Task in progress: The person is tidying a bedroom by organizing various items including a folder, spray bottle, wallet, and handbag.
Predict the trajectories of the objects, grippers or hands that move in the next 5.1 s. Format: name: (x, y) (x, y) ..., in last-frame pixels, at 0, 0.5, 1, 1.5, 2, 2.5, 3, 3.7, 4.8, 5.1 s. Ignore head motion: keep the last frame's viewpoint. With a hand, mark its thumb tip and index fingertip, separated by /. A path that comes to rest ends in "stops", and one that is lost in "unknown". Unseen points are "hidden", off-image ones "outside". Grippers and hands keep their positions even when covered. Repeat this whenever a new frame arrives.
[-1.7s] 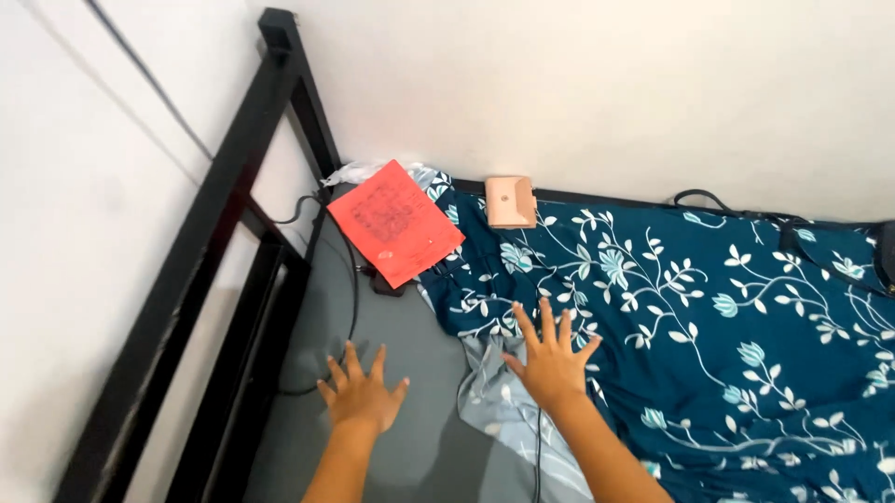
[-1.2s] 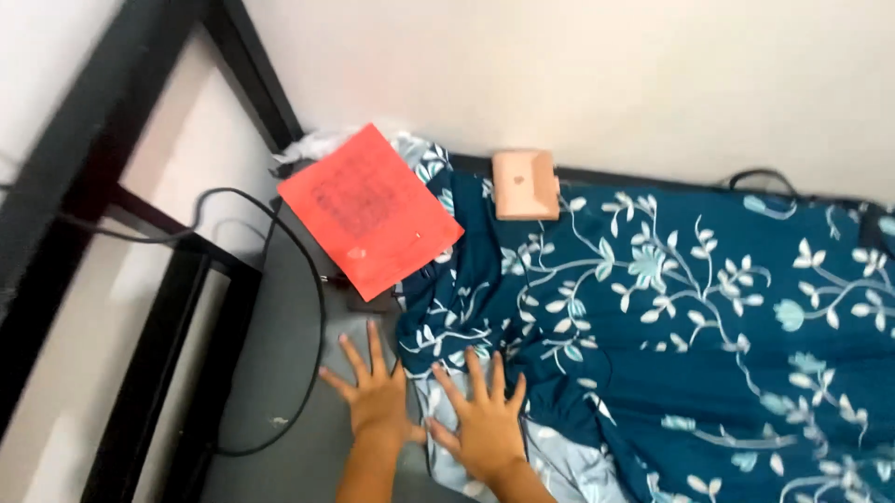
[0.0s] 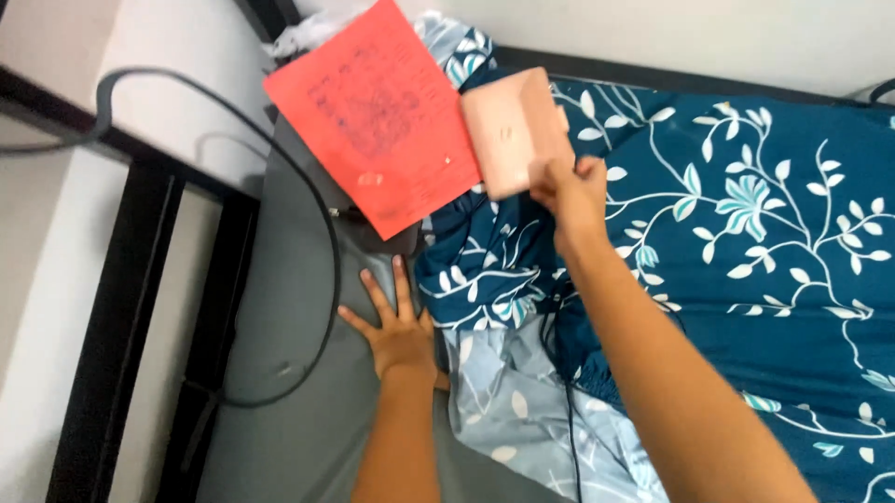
pink wallet: (515, 133) (460, 347) (436, 311) (409, 338) (419, 319) (362, 369) (450, 484) hidden hidden hidden
red paper folder: (375, 117) (375, 117) (375, 117) (392, 135) (400, 174) (410, 277) (650, 378) hidden hidden hidden
left hand: (431, 369)/(423, 307) (417, 346)/(413, 298) (402, 449)/(386, 367) (332, 416)/(319, 375) (347, 392)/(304, 340) (363, 447)/(312, 384) unknown
right hand: (552, 163)/(576, 161) (504, 294)/(509, 292) (453, 284)/(470, 289) (348, 284)/(344, 219) (395, 345)/(397, 330) outside outside unknown

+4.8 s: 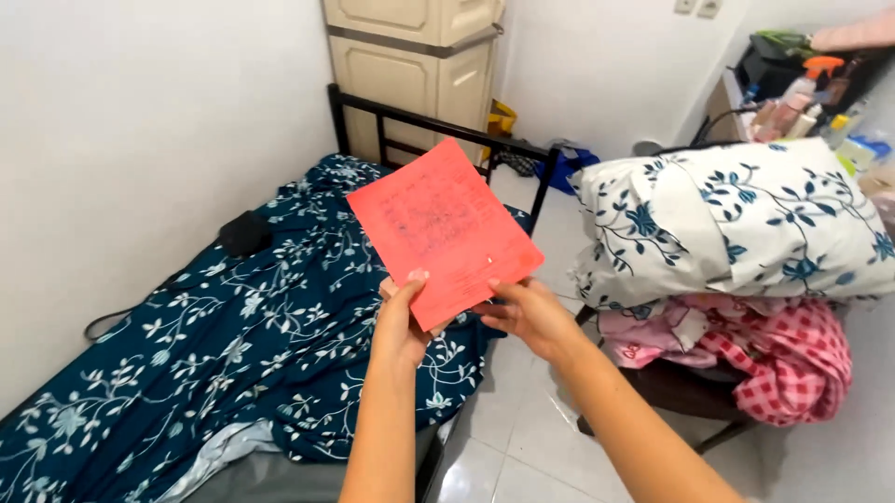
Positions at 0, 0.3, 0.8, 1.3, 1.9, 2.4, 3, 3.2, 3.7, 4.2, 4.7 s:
pink wallet: (390, 291) (457, 237) (500, 169) (533, 115) (555, 87) (585, 88) (621, 96) (632, 93) hidden hidden hidden
red paper folder: (445, 232) (499, 199) (528, 143) (554, 96) (574, 78) (606, 79) (638, 89) (650, 83) (681, 90) (697, 97) (683, 119)
left hand: (420, 280)/(410, 269) (488, 232)/(472, 222) (526, 163)/(513, 158) (551, 106)/(541, 106) (570, 82)/(562, 80) (603, 84)/(595, 84) (638, 95)/(630, 92) (651, 91)/(643, 90) (673, 100)/(665, 97) (690, 101)/(687, 103) (679, 121)/(677, 121)
right hand: (495, 282)/(489, 276) (545, 227)/(532, 227) (564, 164)/(555, 168) (582, 111)/(573, 116) (596, 90)/(592, 92) (625, 85)/(622, 89) (660, 98)/(658, 101) (665, 99)/(662, 104) (693, 105)/(694, 108) (705, 114)/(709, 113) (708, 150)/(698, 155)

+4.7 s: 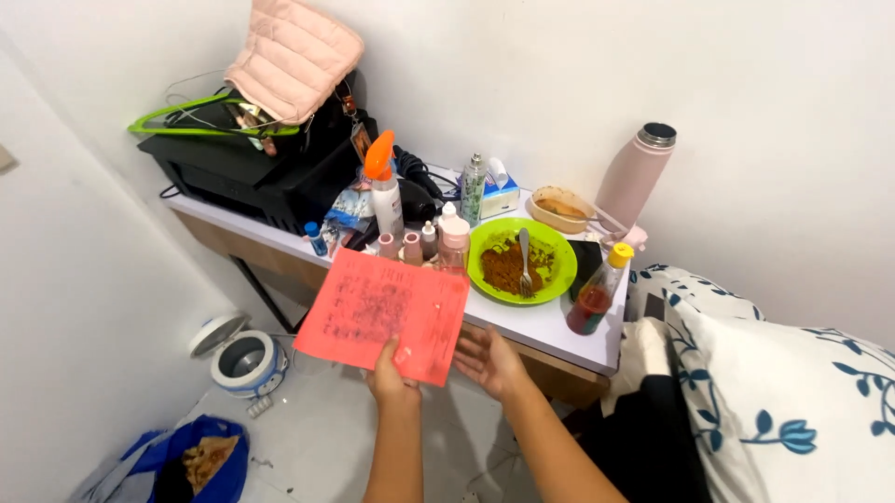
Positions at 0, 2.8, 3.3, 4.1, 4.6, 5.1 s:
pink wallet: hidden hidden hidden (207, 114) (217, 97) (198, 113)
red paper folder: (382, 316) (365, 317) (272, 178) (293, 60) (270, 61) (258, 73)
left hand: (397, 339)/(380, 330) (357, 355)/(355, 344) (286, 205)/(270, 198) (208, 115)/(188, 111) (253, 121)/(247, 102) (236, 143)/(209, 107)
right hand: (491, 327)/(471, 334) (488, 350)/(476, 362) (326, 211)/(318, 212) (311, 78)/(309, 66) (279, 106)/(260, 78) (255, 130)/(255, 102)

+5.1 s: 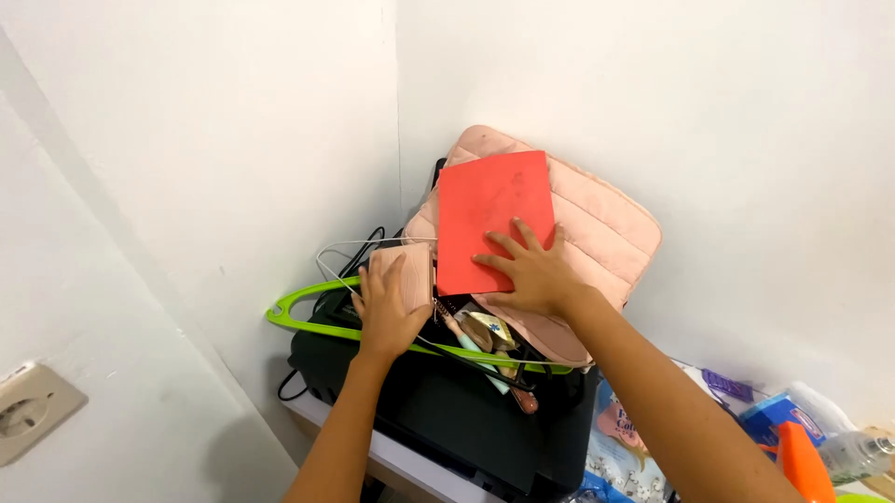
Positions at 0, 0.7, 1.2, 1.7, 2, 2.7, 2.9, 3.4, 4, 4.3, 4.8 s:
pink wallet: (401, 277) (448, 307) hidden hidden hidden hidden hidden hidden hidden hidden hidden
red paper folder: (494, 221) (547, 250) hidden hidden hidden hidden hidden hidden hidden hidden hidden
left hand: (430, 309)/(399, 256) (594, 334)/(577, 250) outside unknown
right hand: (482, 306)/(474, 258) (580, 328)/(593, 278) outside unknown

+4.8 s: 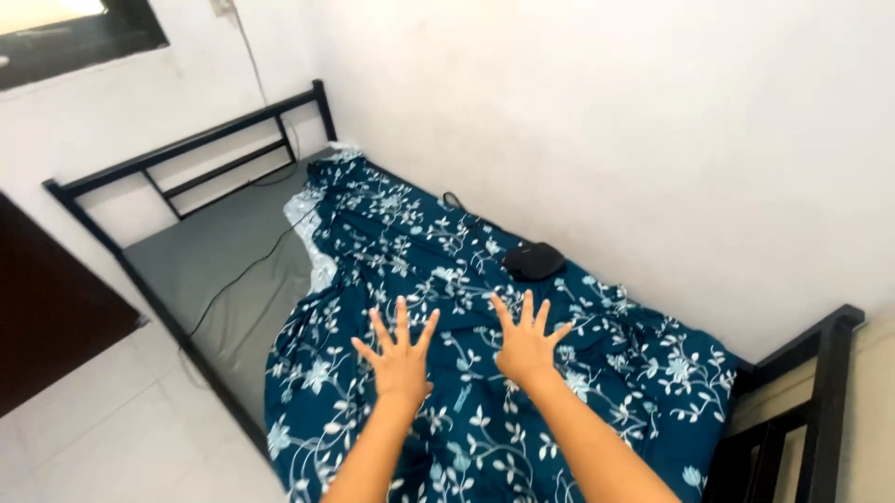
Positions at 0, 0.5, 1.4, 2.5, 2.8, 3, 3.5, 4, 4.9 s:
black handbag with strap: (533, 260) (533, 260) (533, 260) (533, 260) (533, 260) (533, 260) (533, 260) (527, 249) (430, 276)
left hand: (426, 386)/(434, 308) (436, 297)/(446, 232) (418, 264)/(435, 215) (431, 249)/(450, 211) (448, 256)/(459, 223) (463, 254)/(464, 233) (464, 279)/(461, 257) (465, 279)/(462, 258) (411, 228)/(416, 227)
right hand: (508, 347)/(495, 292) (544, 297)/(534, 244) (524, 286)/(526, 245) (496, 280)/(504, 253) (497, 275)/(497, 252) (498, 276)/(502, 252) (514, 246)/(528, 232) (498, 254)/(503, 248) (486, 216)/(481, 210)

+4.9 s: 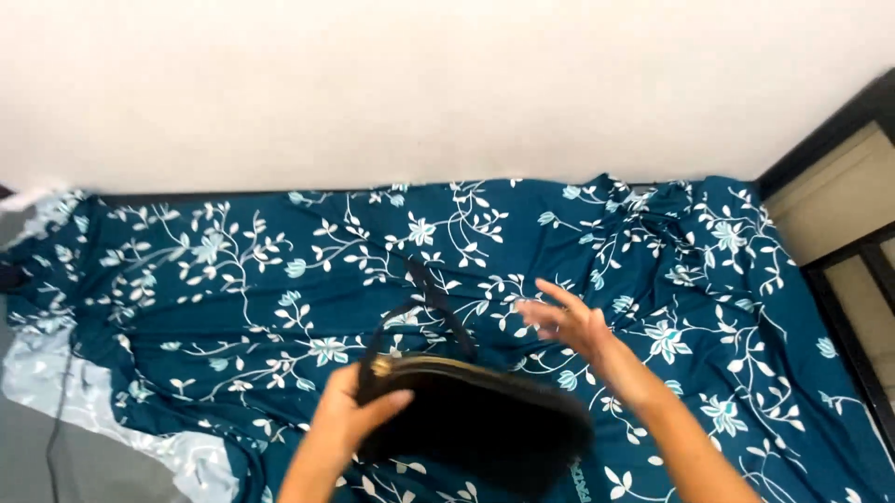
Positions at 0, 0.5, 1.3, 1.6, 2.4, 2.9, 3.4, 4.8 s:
black handbag with strap: (475, 423) (450, 252) outside outside outside outside outside outside
left hand: (409, 398)/(408, 380) (361, 300)/(366, 264) outside outside outside outside outside outside
right hand: (600, 308)/(541, 281) (553, 385)/(458, 456) outside outside unknown

